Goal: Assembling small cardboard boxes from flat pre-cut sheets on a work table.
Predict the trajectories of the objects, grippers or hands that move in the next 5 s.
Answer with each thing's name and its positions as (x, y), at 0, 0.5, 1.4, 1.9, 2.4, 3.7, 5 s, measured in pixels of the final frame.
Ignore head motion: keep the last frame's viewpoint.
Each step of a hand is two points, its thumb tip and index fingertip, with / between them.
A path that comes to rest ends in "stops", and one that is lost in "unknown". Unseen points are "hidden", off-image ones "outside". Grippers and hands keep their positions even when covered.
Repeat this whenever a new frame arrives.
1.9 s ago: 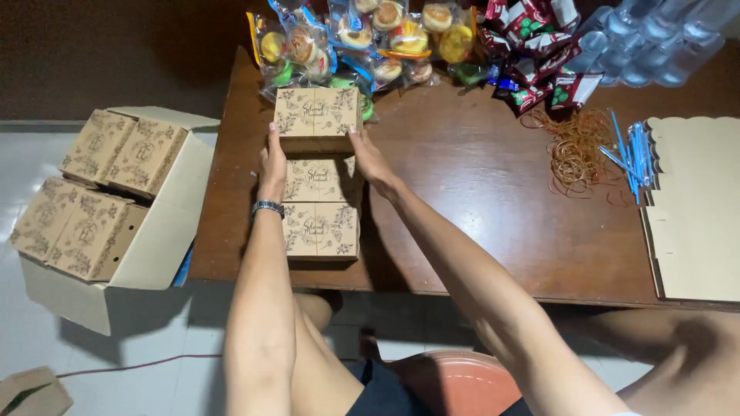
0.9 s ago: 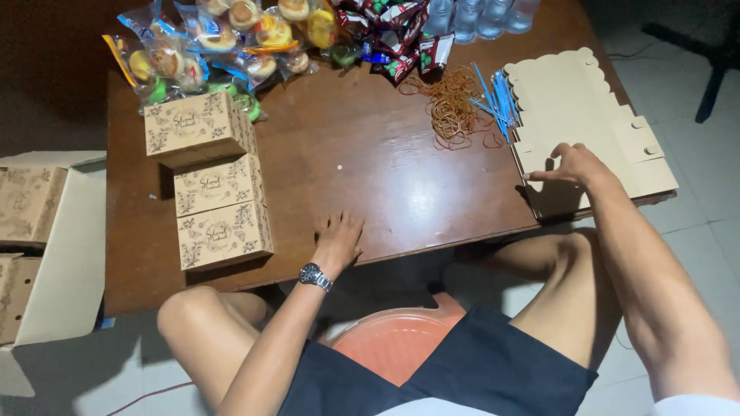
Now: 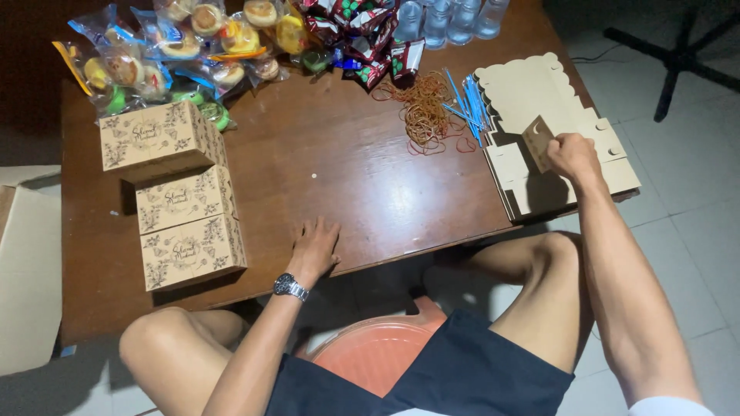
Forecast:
scalloped pre-cut cardboard sheet: (553, 129) (561, 110) (576, 103) (571, 106) (542, 123) (377, 197) (352, 187)
left hand: (337, 260)/(336, 229) (339, 261)/(335, 234) (339, 261)/(336, 231) (338, 259)/(335, 231) (340, 261)/(337, 231) (367, 277)/(362, 244) (346, 268)/(333, 244)
right hand: (552, 145)/(548, 147) (594, 115)/(588, 116) (638, 106)/(634, 110) (603, 105)/(601, 103) (537, 131)/(538, 130) (364, 255)/(353, 222) (403, 259)/(393, 226)

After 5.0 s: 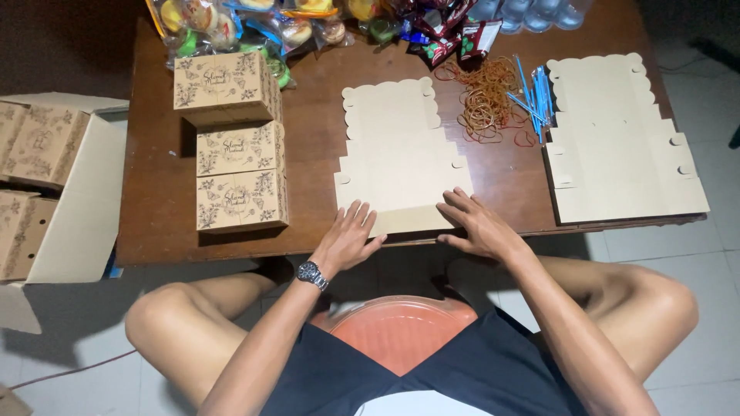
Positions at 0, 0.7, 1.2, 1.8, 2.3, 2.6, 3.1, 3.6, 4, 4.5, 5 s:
scalloped pre-cut cardboard sheet: (399, 162) (399, 153) (400, 149) (400, 150) (399, 150) (404, 146) (401, 147) (400, 149) (399, 152) (401, 157) (400, 160)
left hand: (385, 239)/(374, 214) (355, 201)/(348, 200) (350, 203)/(350, 178) (379, 220)/(395, 207) (389, 228)/(396, 207) (412, 239)/(409, 209) (394, 235)/(385, 210) (389, 238)/(371, 211) (398, 239)/(393, 211) stops
right hand: (442, 240)/(437, 206) (458, 196)/(463, 186) (461, 190)/(476, 166) (455, 188)/(461, 177) (414, 221)/(409, 204) (416, 224)/(410, 202) (417, 222)/(410, 201) (418, 222)/(411, 203) (398, 225)/(397, 205) (393, 230)/(398, 209) (432, 227)/(439, 207)

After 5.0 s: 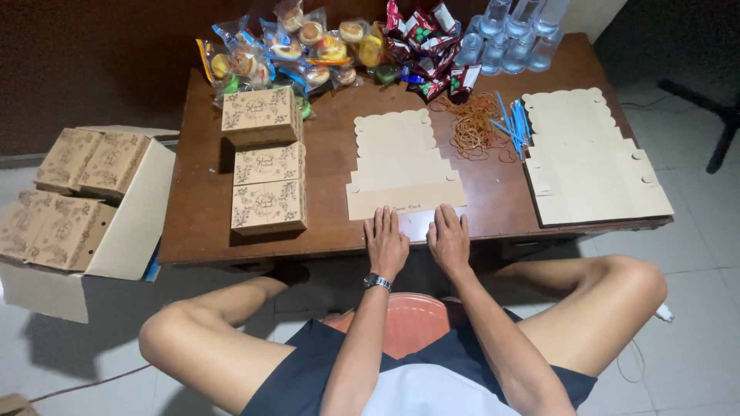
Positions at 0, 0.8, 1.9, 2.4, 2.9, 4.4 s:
scalloped pre-cut cardboard sheet: (401, 166) (405, 170) (399, 177) (403, 177) (402, 183) (399, 185)
left hand: (403, 234)/(395, 211) (386, 240)/(378, 219) (391, 246)/(380, 225) (391, 246)/(383, 225) (384, 238)/(374, 220) (358, 233)/(364, 219)
right hand: (430, 223)/(436, 206) (421, 230)/(427, 217) (431, 232)/(436, 214) (424, 238)/(422, 215) (425, 229)/(423, 208) (439, 227)/(442, 212)

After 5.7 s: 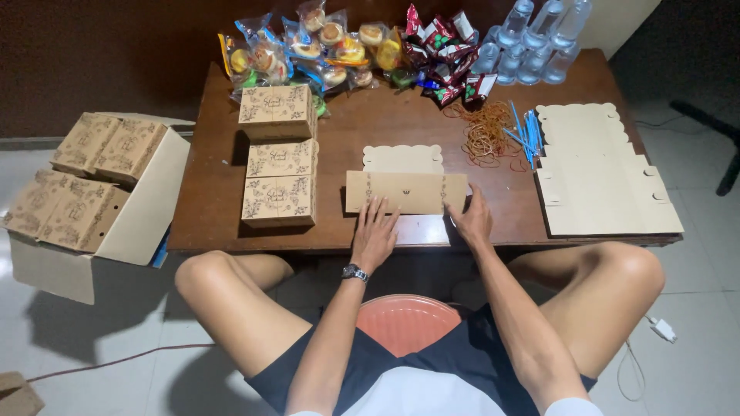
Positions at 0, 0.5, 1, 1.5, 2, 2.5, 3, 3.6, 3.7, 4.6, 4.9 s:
scalloped pre-cut cardboard sheet: (406, 185) (405, 188) (405, 187) (406, 188) (407, 189) (408, 187) (407, 186) (407, 187) (406, 188) (413, 198) (413, 199)
left hand: (397, 230)/(401, 209) (407, 238)/(402, 216) (396, 245)/(397, 219) (412, 248)/(401, 214) (440, 264)/(440, 218) (438, 250)/(424, 217) (402, 249)/(387, 216) (392, 252)/(376, 219) (387, 252)/(375, 219) (395, 231)/(384, 221) (399, 231)/(387, 220)
right hand: (447, 205)/(471, 182) (446, 210)/(463, 192) (385, 235)/(399, 209) (417, 228)/(424, 209) (443, 223)/(441, 218) (440, 226)/(443, 224) (439, 225)/(444, 222) (416, 232)/(411, 211) (396, 243)/(390, 217) (430, 227)/(436, 224) (429, 229)/(434, 222)

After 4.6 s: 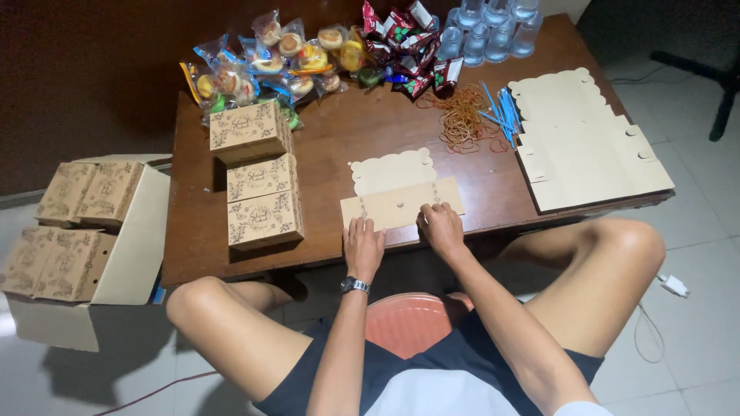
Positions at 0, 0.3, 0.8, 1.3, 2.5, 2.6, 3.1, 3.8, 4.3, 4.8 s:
left hand: (384, 231)/(372, 222) (389, 231)/(375, 222) (389, 231)/(377, 219) (388, 228)/(375, 216) (389, 226)/(375, 214) (389, 226)/(375, 214) (389, 227)/(376, 217) (388, 208)/(392, 171) (395, 218)/(376, 174) (390, 217)/(374, 176)
right hand: (420, 221)/(424, 218) (419, 223)/(423, 216) (417, 198)/(387, 163) (418, 202)/(379, 162) (419, 208)/(385, 167) (420, 210)/(387, 171) (401, 221)/(393, 173) (396, 210)/(395, 178) (398, 216)/(395, 178) (384, 195)/(374, 168)

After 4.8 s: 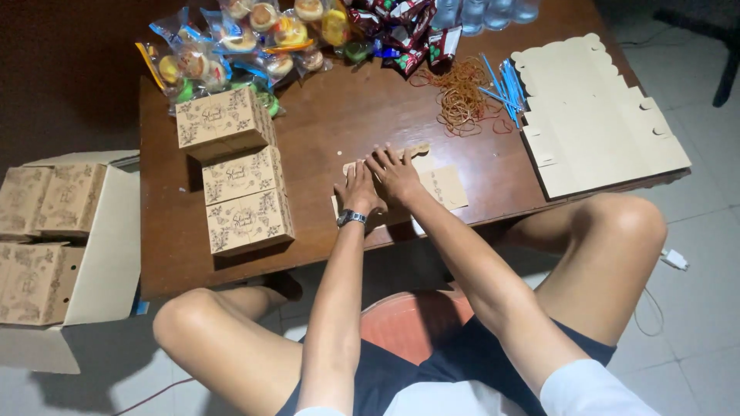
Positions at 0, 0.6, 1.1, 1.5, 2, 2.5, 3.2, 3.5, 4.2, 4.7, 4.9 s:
left hand: (386, 211)/(366, 166) (387, 212)/(366, 168) (390, 214)/(364, 167) (393, 215)/(363, 167) (391, 217)/(364, 168) (409, 206)/(410, 150) (399, 208)/(368, 157) (397, 209)/(347, 165) (372, 209)/(352, 167) (396, 207)/(350, 166) (396, 207)/(350, 165)
right hand: (378, 188)/(366, 159) (390, 207)/(360, 165) (386, 205)/(368, 159) (386, 206)/(388, 154) (391, 201)/(412, 147) (401, 202)/(407, 151) (392, 200)/(409, 149) (392, 201)/(410, 149) (375, 188)/(364, 163) (417, 161)/(419, 153) (396, 152)/(394, 148)

